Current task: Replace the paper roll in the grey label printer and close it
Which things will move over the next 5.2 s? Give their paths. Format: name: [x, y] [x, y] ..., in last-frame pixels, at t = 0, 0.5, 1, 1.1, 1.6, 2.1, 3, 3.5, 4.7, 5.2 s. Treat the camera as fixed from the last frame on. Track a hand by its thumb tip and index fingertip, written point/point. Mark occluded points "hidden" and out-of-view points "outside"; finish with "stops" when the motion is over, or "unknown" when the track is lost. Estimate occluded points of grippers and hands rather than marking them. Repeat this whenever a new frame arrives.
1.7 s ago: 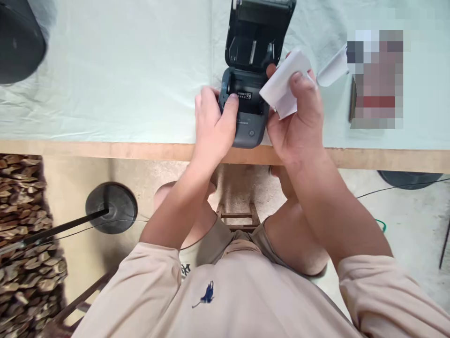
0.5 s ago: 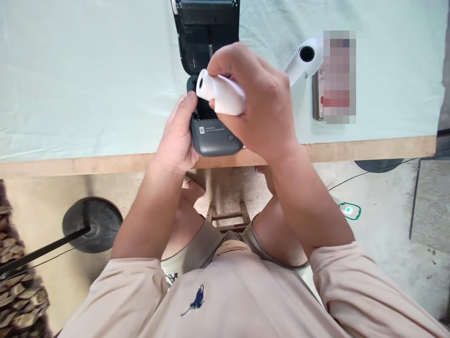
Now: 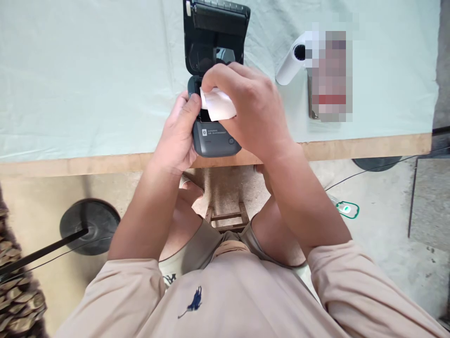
grey label printer: [214, 111] [209, 110] [216, 113] [215, 114] [206, 112] [206, 106] [218, 112] [212, 107] stops
white paper roll with narrow core: [218, 101] [198, 110] hidden hidden hidden hidden [220, 115] [281, 53] [252, 91] [252, 91]
white paper roll with wide black core: [293, 61] [293, 61] [293, 61] [293, 61] [293, 61] [293, 61] [293, 61] hidden [304, 45] [220, 78]
left hand: [195, 90]/[204, 95] [204, 106]/[203, 96] [217, 129]/[207, 96] [215, 127]/[206, 94] [177, 90]/[207, 83] [172, 93]/[197, 86] [199, 103]/[216, 96] [183, 93]/[213, 87] [182, 90]/[211, 82] [184, 94]/[213, 81]
right hand: [221, 97]/[209, 95] [207, 115]/[212, 120] unknown

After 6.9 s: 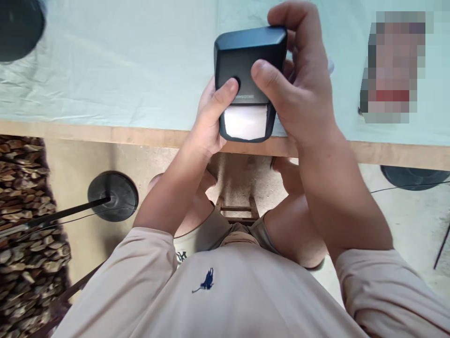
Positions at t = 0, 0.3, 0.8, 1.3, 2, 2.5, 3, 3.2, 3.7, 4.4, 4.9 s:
grey label printer: [249, 84] [246, 87] [253, 90] [258, 88] [258, 92] [253, 85] [253, 85] [254, 85] [252, 83] stops
white paper roll with narrow core: [308, 72] [308, 72] [308, 72] [308, 72] [308, 72] [308, 72] [308, 72] [308, 72] [313, 50] [264, 56] [254, 79]
white paper roll with wide black core: hidden hidden hidden [260, 86] [264, 91] hidden hidden hidden [368, 48] stops
left hand: [234, 73]/[255, 67] [229, 65]/[249, 61] [219, 67]/[242, 75] [235, 66]/[263, 75] [247, 70]/[260, 81] [231, 60]/[262, 54] [233, 60]/[263, 58] [232, 61]/[262, 55] [232, 60]/[259, 64] [231, 65]/[254, 73] [227, 62]/[250, 70]

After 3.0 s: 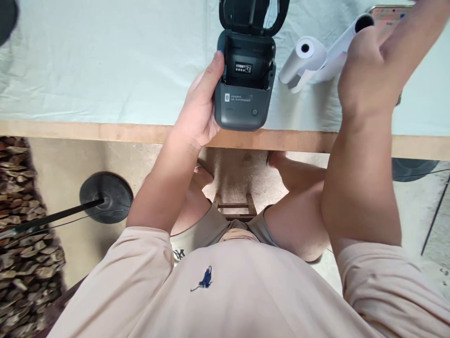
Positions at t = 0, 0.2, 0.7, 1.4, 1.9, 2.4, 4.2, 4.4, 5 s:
grey label printer: [245, 75] [246, 75] [244, 73] [242, 76] [242, 73] [247, 73] [253, 71] [253, 69] [252, 74]
white paper roll with narrow core: [300, 60] [300, 60] [305, 35] [253, 38] [245, 66] [247, 77] [257, 58] [253, 66] [278, 23]
left hand: [223, 47]/[254, 46] [222, 48]/[253, 42] [222, 48]/[251, 52] [222, 54]/[245, 62] [217, 50]/[241, 60] [246, 98]/[241, 51] [214, 42]/[263, 53] [218, 42]/[274, 55] [224, 51]/[264, 60]

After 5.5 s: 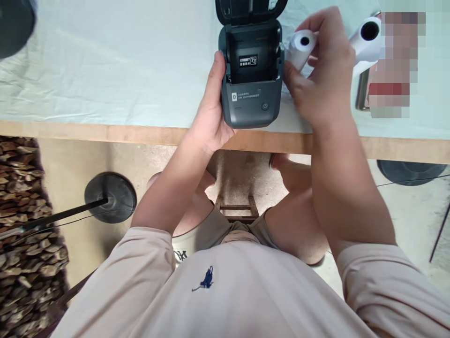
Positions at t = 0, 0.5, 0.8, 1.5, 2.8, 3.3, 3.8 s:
grey label printer: [250, 69] [252, 69] [255, 70] [254, 76] [231, 79] [228, 85] [234, 84]
white paper roll with narrow core: [299, 52] [296, 67] stops
white paper roll with wide black core: [364, 39] [356, 42] [372, 21] [272, 50] hidden hidden [234, 78]
left hand: [220, 48]/[270, 61] [221, 48]/[271, 58] [226, 49]/[276, 58] [231, 53]/[273, 59] unknown
right hand: [287, 73]/[293, 44] [336, 52]/[386, 15] [347, 45]/outside [281, 83]/[272, 25] [231, 94]/[243, 9] [241, 97]/[235, 21] unknown

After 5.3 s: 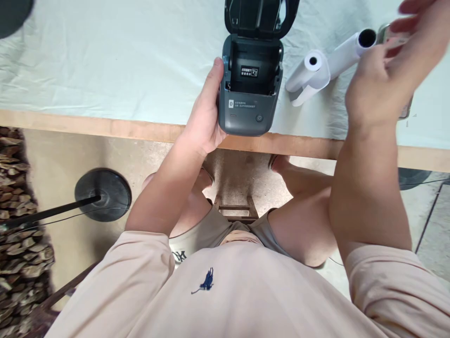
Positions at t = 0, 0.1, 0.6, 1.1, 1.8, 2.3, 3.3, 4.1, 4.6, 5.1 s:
grey label printer: [250, 80] [252, 79] [252, 79] [251, 84] [257, 81] [253, 82] [258, 78] [265, 93] [260, 86] [255, 78]
white paper roll with narrow core: [307, 74] [307, 74] [326, 31] [260, 65] [258, 83] [258, 82] [257, 80] [270, 94] [300, 37] [307, 55]
left hand: [220, 61]/[236, 98] [221, 59]/[242, 91] [222, 60]/[246, 78] [227, 62]/[262, 62] [254, 104]/[254, 79] [240, 77]/[253, 69] [220, 57]/[263, 70] [256, 81]/[271, 64] [240, 70]/[262, 71] [233, 61]/[266, 68]
right hand: [364, 65]/[385, 11] [349, 57]/[362, 21] [327, 38]/[350, 0] [265, 88]/[262, 43] [315, 40]/[318, 24] unknown

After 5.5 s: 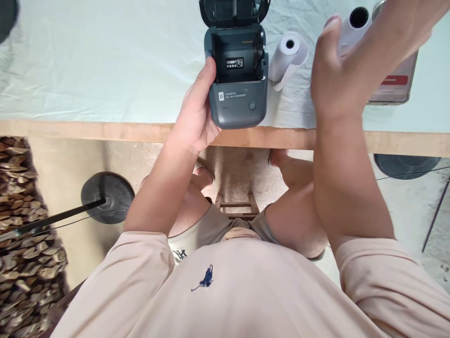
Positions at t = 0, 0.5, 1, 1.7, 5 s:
white paper roll with wide black core: [354, 28] [346, 24] [307, 43] [243, 74] [349, 16]
right hand: [326, 35]/outside [333, 46]/outside unknown

